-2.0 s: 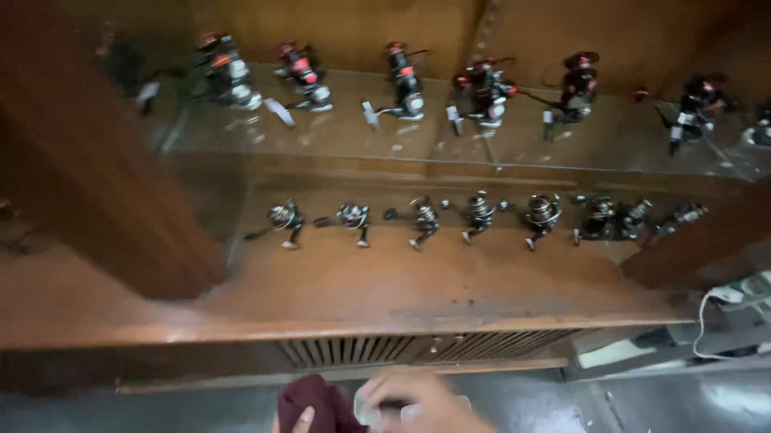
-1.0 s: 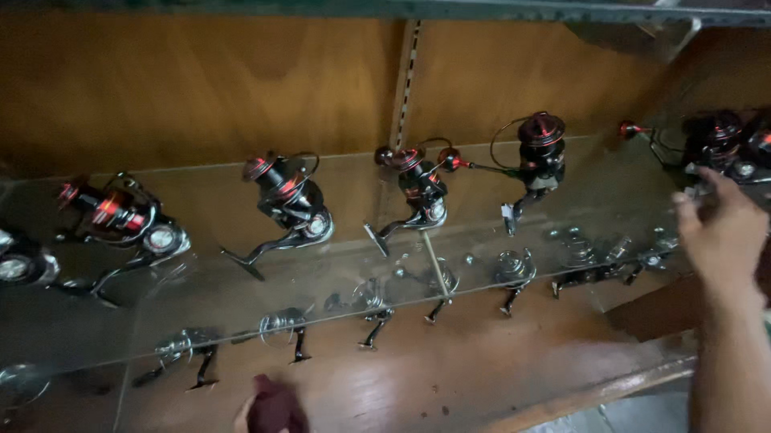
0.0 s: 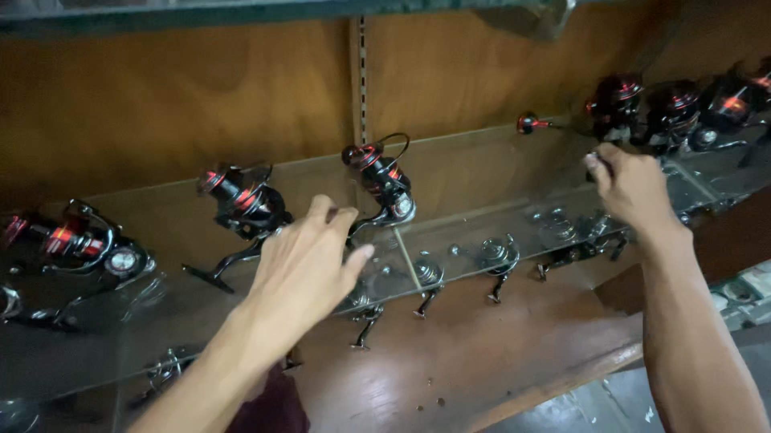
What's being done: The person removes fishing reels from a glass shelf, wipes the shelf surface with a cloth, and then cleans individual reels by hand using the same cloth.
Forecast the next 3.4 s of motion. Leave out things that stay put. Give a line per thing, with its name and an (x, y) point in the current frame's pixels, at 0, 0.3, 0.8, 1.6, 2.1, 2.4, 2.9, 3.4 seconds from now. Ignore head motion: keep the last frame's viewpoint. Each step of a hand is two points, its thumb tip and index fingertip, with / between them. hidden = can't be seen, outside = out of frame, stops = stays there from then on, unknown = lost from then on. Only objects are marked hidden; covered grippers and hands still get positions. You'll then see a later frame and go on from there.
maroon cloth: (275, 407) (275, 407) (275, 407) (275, 407) (275, 407) (275, 407) (275, 407) outside
black and red reel with round knob: (383, 180) (411, 173) (551, 149) (558, 152) (558, 152) (558, 152) hidden hidden
black and red spinning reel: (247, 204) (247, 204) (247, 204) (261, 208) (453, 155) (500, 146) (480, 172) (480, 172)
black, red and silver spinning reel: (79, 247) (79, 247) (79, 247) (87, 244) (308, 178) (418, 157) (404, 176) (404, 176)
left hand: (369, 256)/(351, 222) (391, 225)/(381, 236) (528, 209)/(533, 207) (103, 327)/(72, 302) (303, 239)/(303, 238) (408, 213)/(398, 217) (299, 255)/(290, 234) outside
right hand: (592, 165)/(602, 174) (608, 176)/(606, 179) (614, 209)/(622, 185) (227, 293)/(245, 288) (435, 233)/(435, 209) (477, 219)/(481, 198) (467, 369)/(468, 378) outside

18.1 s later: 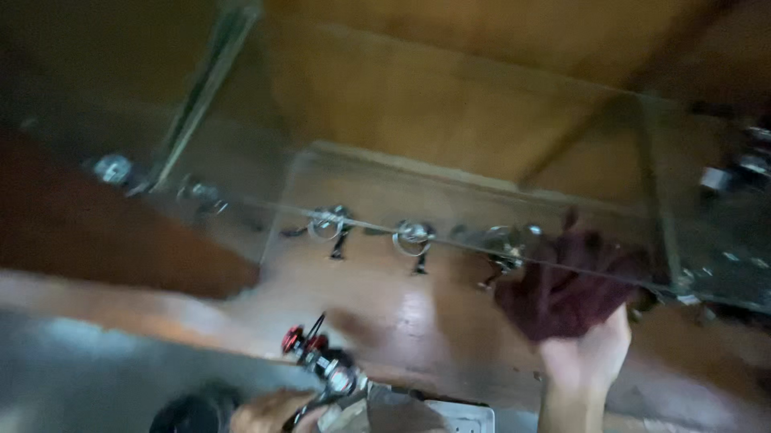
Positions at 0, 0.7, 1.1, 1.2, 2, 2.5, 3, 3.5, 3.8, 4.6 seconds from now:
maroon cloth: (569, 286) (355, 425) outside outside outside outside outside outside outside outside
red-spooled black and silver reel: (325, 361) (354, 345) outside outside outside outside outside outside outside outside
left hand: (327, 415)/(323, 400) outside outside outside outside outside outside outside outside outside
right hand: (599, 291)/(584, 262) (396, 370)/(370, 354) outside outside outside outside outside outside outside outside

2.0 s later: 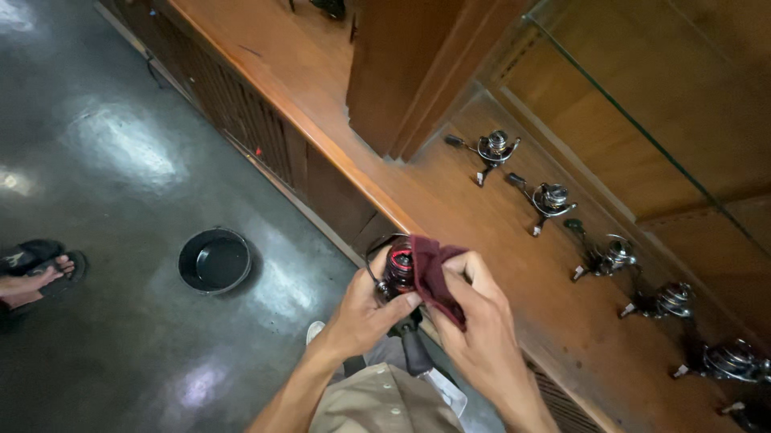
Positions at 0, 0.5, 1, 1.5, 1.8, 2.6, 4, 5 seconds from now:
maroon cloth: (438, 277) (461, 271) (436, 289) (441, 296) (446, 293) (442, 300) (433, 317) (433, 341)
red-spooled black and silver reel: (402, 272) (399, 266) (394, 267) (398, 281) (400, 284) (396, 287) (400, 285) (391, 307)
left hand: (423, 300)/(427, 258) (408, 298)/(416, 258) (414, 300)/(405, 273) (412, 309)/(411, 279) (420, 317)/(409, 283) (425, 318)/(395, 281) (415, 318)/(406, 273) (396, 340)/(396, 292)
right hand: (430, 303)/(433, 299) (460, 275)/(467, 290) (432, 293)/(429, 301) (425, 303)/(430, 312) (438, 300)/(435, 301) (437, 306)/(424, 299) (429, 330)/(420, 328) (428, 351)/(423, 356)

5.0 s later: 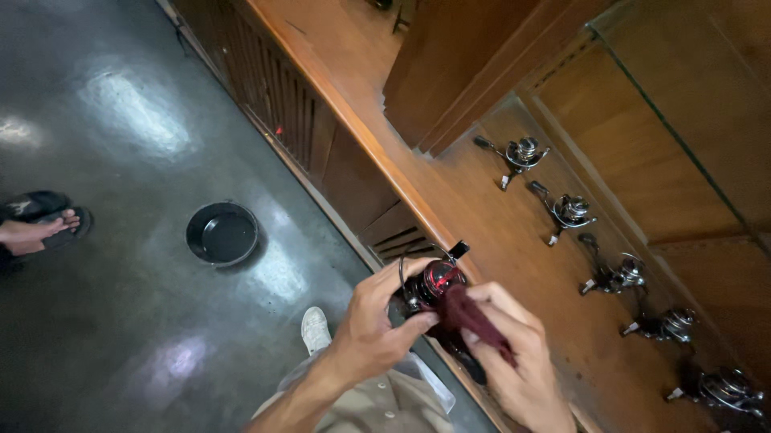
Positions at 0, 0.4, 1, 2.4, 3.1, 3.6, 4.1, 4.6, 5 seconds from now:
maroon cloth: (472, 322) (469, 323) (541, 323) (631, 280) (668, 291) (662, 282) (634, 282) (690, 251) (648, 261)
red-spooled black and silver reel: (434, 285) (435, 286) (511, 289) (614, 256) (617, 268) (627, 262) (649, 236) (638, 245) (630, 238)
left hand: (435, 318)/(440, 271) (442, 316)/(446, 273) (527, 320)/(521, 280) (621, 285)/(627, 240) (603, 283)/(646, 251) (649, 278)/(667, 245) (658, 257)/(676, 219) (647, 261)/(667, 224) (649, 255)/(658, 223)
right hand: (467, 331)/(460, 336) (465, 336)/(460, 342) (537, 336)/(521, 332) (630, 295)/(616, 278) (653, 297)/(644, 279) (640, 296)/(651, 269) (627, 287)/(645, 266) (679, 236)/(699, 236) (644, 271)/(654, 264)

